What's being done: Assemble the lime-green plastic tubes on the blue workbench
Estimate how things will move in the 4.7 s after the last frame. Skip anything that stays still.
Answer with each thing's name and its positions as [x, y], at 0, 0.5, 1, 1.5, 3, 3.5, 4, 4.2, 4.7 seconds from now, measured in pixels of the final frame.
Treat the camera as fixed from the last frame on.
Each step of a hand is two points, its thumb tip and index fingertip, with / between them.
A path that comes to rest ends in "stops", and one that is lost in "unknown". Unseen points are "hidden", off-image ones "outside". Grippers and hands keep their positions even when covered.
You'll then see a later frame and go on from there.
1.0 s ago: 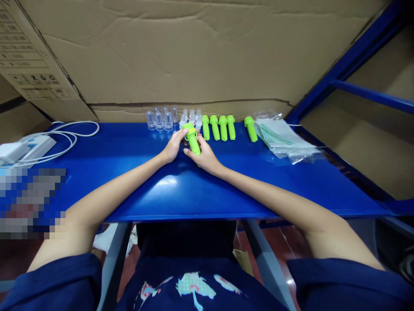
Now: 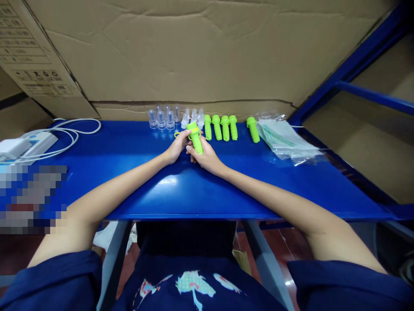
left hand: [191, 128]/[204, 136] [190, 124]/[204, 133] [193, 130]/[204, 134] [196, 127]/[200, 136] [194, 124]/[203, 136] [195, 128]/[199, 137] [177, 137]/[172, 137] [133, 154]/[121, 142] [115, 145]/[91, 126]

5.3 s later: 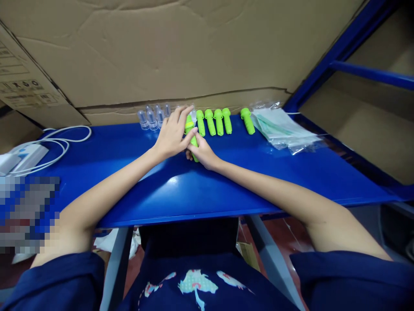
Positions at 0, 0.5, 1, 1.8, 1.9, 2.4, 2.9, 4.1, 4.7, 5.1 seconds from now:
left hand: [198, 130]/[194, 107] [185, 125]/[184, 113] [180, 123]/[183, 120] [179, 125]/[185, 119] [179, 126]/[185, 120] [184, 128]/[187, 122] stops
right hand: [179, 139]/[183, 137] [177, 140]/[182, 136] [183, 133]/[185, 140] stops

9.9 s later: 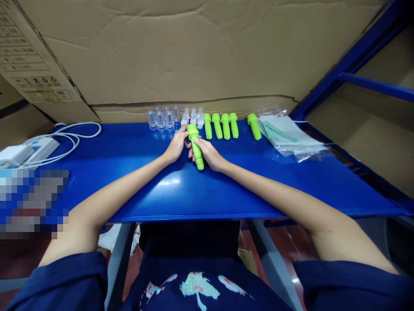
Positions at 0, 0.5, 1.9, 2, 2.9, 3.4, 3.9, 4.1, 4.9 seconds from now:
right hand: [190, 135]/[189, 147] [190, 135]/[189, 147] [191, 139]/[194, 141] [191, 138]/[193, 142] [184, 145]/[188, 143] [186, 143]/[187, 141] stops

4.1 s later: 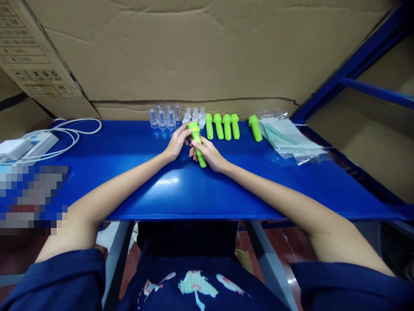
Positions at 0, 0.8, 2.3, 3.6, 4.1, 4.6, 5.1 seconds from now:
lime-green plastic tube: [197, 144] [198, 144] [201, 140] [247, 118] [245, 125] [249, 125] [249, 125]
lime-green plastic tube: [256, 129] [256, 129] hidden hidden hidden [254, 125] [259, 121]
left hand: [192, 129]/[196, 124] [195, 131]/[197, 124] [192, 126]/[192, 122] [187, 126]/[192, 127] [189, 126]/[194, 129] [190, 126]/[195, 131] [182, 124]/[185, 123]
right hand: [189, 140]/[191, 143] [189, 139]/[190, 143] [200, 131]/[196, 140] [244, 116]/[240, 118] [242, 126]/[249, 121] [251, 129]/[257, 121] [251, 126]/[261, 120]

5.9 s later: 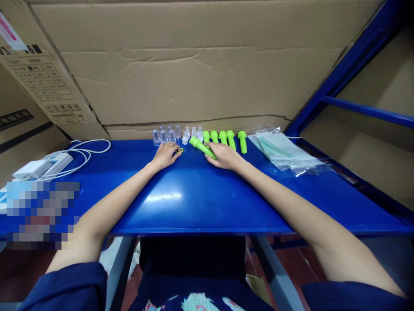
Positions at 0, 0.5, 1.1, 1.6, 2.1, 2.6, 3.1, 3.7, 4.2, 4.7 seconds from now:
lime-green plastic tube: [203, 148] [198, 153] [195, 155] [196, 154] [195, 154] [196, 157] stops
small yellow ring: [180, 150] [179, 146] [182, 147] [180, 147] [182, 146] [188, 153] [189, 155] [190, 155] [189, 156] hidden
left hand: [180, 154]/[179, 153] [177, 141]/[179, 144] [181, 145]/[183, 143] [182, 146]/[178, 141] [183, 145]/[180, 142] [190, 152]/[188, 147] [191, 156]/[188, 148] [192, 156]/[190, 147] [192, 158]/[187, 138] [193, 159]/[189, 139]
right hand: [206, 155]/[203, 145] [202, 160]/[198, 151] [199, 163]/[195, 154] [200, 162]/[196, 154] [200, 162]/[195, 152] [199, 163]/[189, 150] [199, 164]/[190, 152] [198, 163]/[196, 156] [198, 164]/[195, 157] [199, 164]/[186, 152]

